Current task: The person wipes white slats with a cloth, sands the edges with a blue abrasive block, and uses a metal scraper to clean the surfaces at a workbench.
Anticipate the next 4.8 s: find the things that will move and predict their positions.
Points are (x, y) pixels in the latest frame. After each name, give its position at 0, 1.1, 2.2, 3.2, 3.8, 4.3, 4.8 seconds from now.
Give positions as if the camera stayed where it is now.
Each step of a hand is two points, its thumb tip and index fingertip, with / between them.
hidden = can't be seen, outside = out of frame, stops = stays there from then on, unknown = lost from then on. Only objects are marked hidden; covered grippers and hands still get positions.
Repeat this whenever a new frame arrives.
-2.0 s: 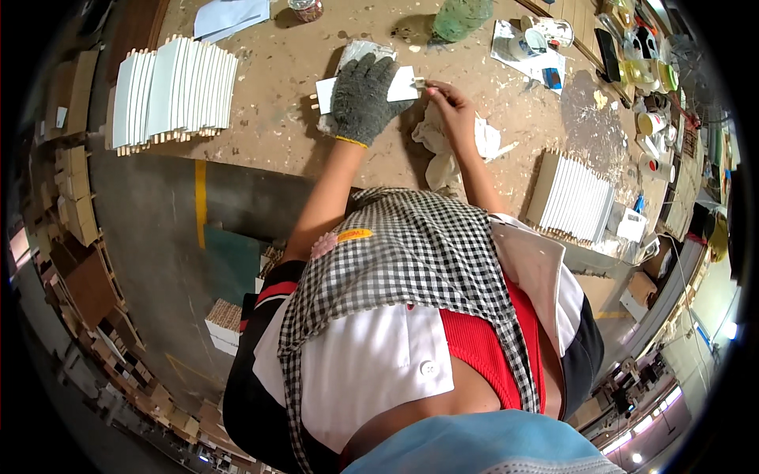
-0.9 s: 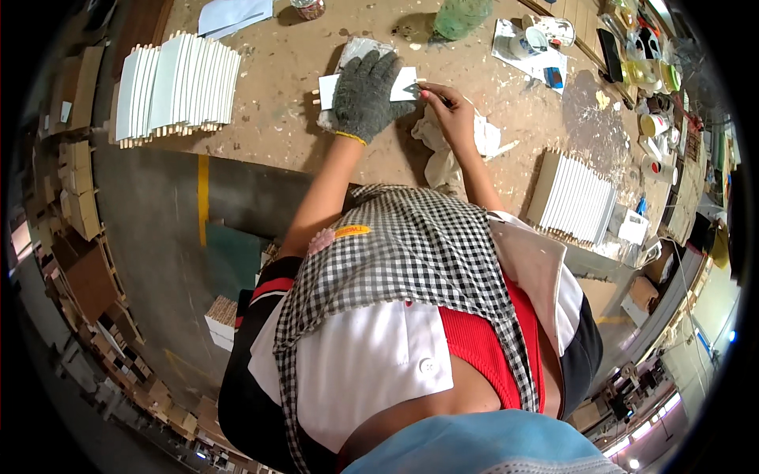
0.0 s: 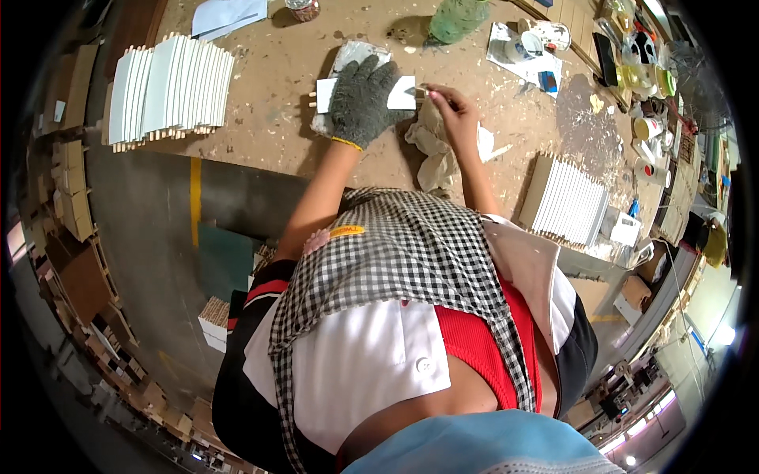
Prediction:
metal scraper blade: (417, 91) (443, 77) (410, 99) (419, 99) (414, 93) (416, 100) (453, 75)
right hand: (433, 95)/(430, 88) (446, 83)/(442, 78) (422, 104)/(420, 96) (429, 106)/(428, 95) (420, 100)/(421, 90) (422, 108)/(421, 98) (452, 80)/(450, 77)

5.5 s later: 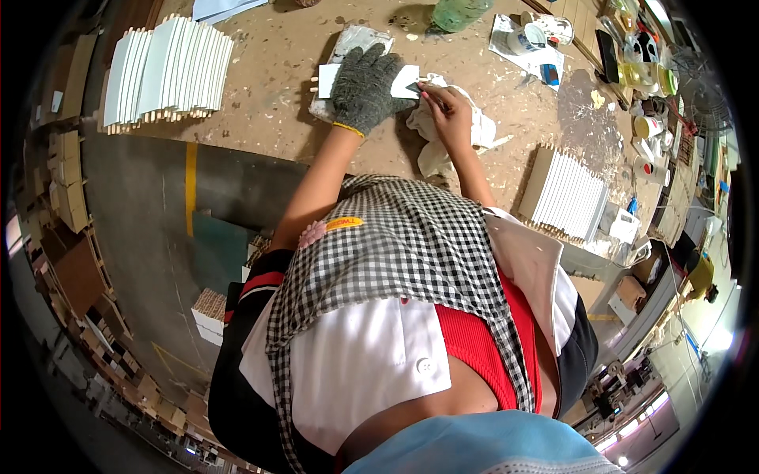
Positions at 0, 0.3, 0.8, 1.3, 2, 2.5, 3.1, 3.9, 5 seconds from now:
white slat with wooden pegs: (369, 82) (369, 82) (369, 85) (368, 82) (372, 83) (372, 83) (372, 83) (401, 134) (408, 142)
metal scraper blade: (416, 88) (415, 86) (438, 76) (416, 84) (421, 90) (467, 58) (419, 86) (467, 99) (426, 126)
left hand: (411, 99)/(397, 59) (408, 98)/(397, 60) (409, 100)/(397, 63) (411, 97)/(396, 61) (409, 101)/(400, 63) (411, 102)/(402, 63) (412, 100)/(400, 62) (419, 147)/(403, 102) (420, 149)/(396, 120)
right hand: (424, 96)/(422, 87) (422, 93)/(421, 83) (441, 79)/(438, 73) (424, 95)/(422, 84) (427, 97)/(425, 88) (463, 64)/(462, 59) (429, 95)/(425, 85) (469, 105)/(462, 97) (425, 133)/(425, 126)

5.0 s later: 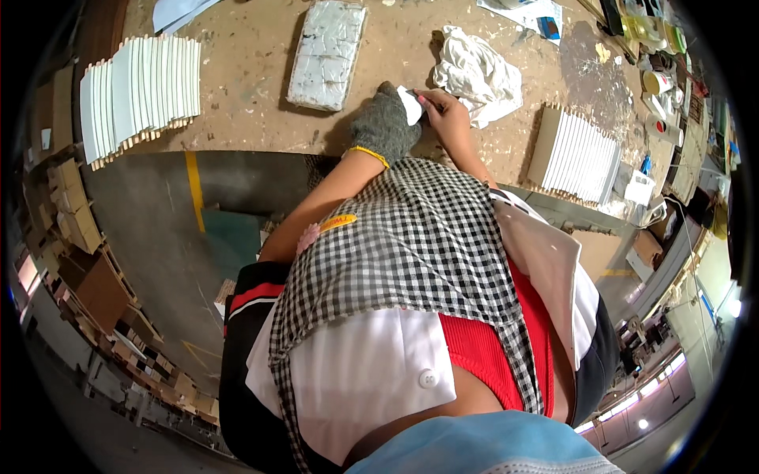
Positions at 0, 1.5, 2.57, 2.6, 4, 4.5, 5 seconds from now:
metal scraper blade: (419, 97) (416, 104) (418, 105) (414, 107) (412, 108) (417, 104) (458, 91)
left hand: (415, 122)/(385, 95) (415, 123)/(385, 95) (414, 121)/(385, 97) (413, 122)/(384, 99) (413, 120)/(382, 95) (416, 122)/(387, 99) (432, 110)/(382, 42)
right hand: (418, 105)/(417, 97) (422, 108)/(421, 101) (421, 111)/(420, 103) (421, 114)/(420, 106) (418, 116)/(417, 107) (422, 110)/(421, 101) (465, 89)/(454, 85)

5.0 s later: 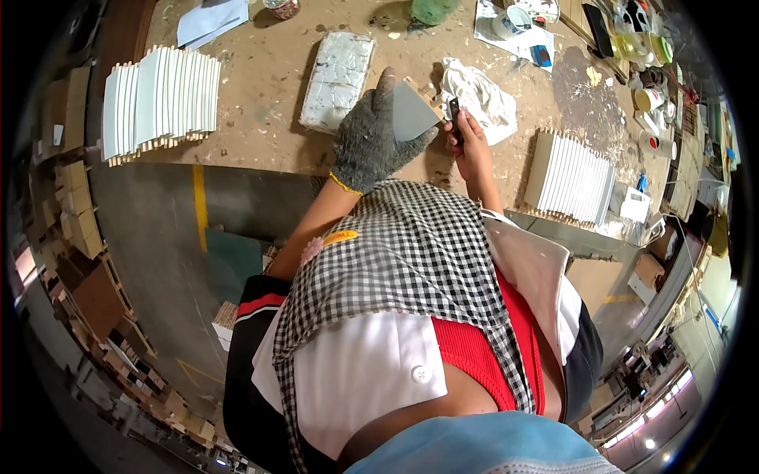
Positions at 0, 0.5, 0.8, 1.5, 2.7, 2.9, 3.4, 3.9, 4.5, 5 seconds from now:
white slat with wooden pegs: (397, 123) (389, 125) (326, 100) (331, 70) (403, 129) stops
metal scraper blade: (455, 116) (455, 116) (452, 114) (448, 107) (434, 121) (429, 124) (420, 127) (433, 127) (419, 128) (427, 124)
left hand: (430, 131)/(385, 67) (426, 132)/(378, 69) (341, 84)/(297, 59) (323, 71)/(297, 64) (406, 138)/(404, 115) (405, 139)/(401, 118) stops
right hand: (462, 114)/(452, 110) (463, 112)/(450, 112) (452, 115)/(445, 113) (450, 110)/(443, 107) (436, 131)/(439, 133) (431, 134)/(437, 134) (427, 149)/(427, 139) (433, 137)/(431, 139) (424, 146)/(425, 139) (429, 136)/(430, 137)

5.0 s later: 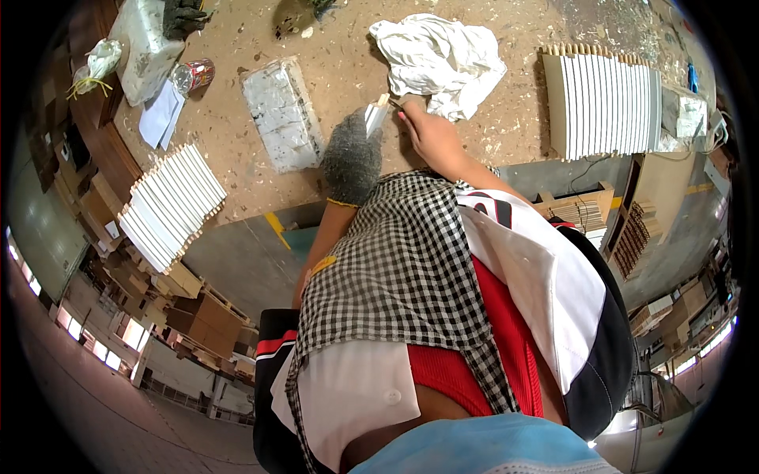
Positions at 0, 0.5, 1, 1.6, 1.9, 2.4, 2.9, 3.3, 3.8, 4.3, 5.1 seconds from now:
white slat with wooden pegs: (370, 123) (369, 124) (368, 123) (370, 125) (375, 118) (365, 128) (297, 116) (282, 93) (289, 92) (284, 93) (282, 97)
metal scraper blade: (396, 105) (389, 106) (390, 104) (378, 112) (382, 104) (387, 91) (399, 69) (326, 47) (310, 41) (300, 43) (285, 57)
left hand: (379, 131)/(362, 111) (378, 128)/(361, 110) (377, 128)/(360, 110) (381, 128)/(366, 110) (380, 124)/(367, 105) (363, 151)/(350, 131) (304, 154)/(289, 138) (287, 130)/(274, 121) (292, 131)/(277, 121) (288, 135)/(274, 124) (285, 134)/(271, 125)
right hand: (402, 119)/(407, 116) (399, 122)/(400, 114) (397, 117)/(405, 114) (385, 119)/(394, 119) (388, 112)/(399, 111) (388, 100)/(400, 101) (404, 80)/(401, 79) (332, 59)/(324, 42) (313, 48)/(304, 30) (312, 58)/(306, 41) (298, 64)/(286, 50)

